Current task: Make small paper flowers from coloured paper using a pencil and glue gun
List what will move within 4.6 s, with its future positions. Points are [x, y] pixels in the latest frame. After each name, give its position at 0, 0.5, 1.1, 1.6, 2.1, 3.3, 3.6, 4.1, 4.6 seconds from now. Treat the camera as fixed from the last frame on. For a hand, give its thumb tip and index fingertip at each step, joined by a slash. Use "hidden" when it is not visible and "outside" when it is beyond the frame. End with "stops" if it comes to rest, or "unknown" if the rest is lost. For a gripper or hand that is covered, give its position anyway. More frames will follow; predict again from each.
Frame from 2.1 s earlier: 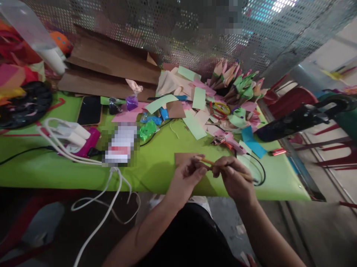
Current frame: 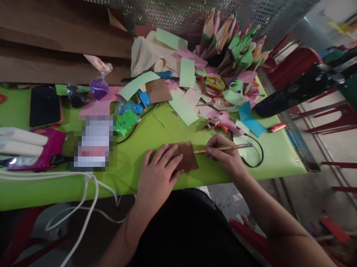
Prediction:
yellow wooden pencil: [223, 149] [225, 158] [220, 145] [219, 146] [223, 156] [216, 146] [218, 152] [225, 167] [215, 147]
right hand: [205, 149]/[209, 152] [206, 159]/[210, 162] [202, 142]/[207, 145] [200, 143]/[205, 146] [205, 155]/[209, 158] [197, 142]/[203, 145] [199, 150]/[204, 153] [204, 166]/[210, 171] [196, 143]/[201, 146]

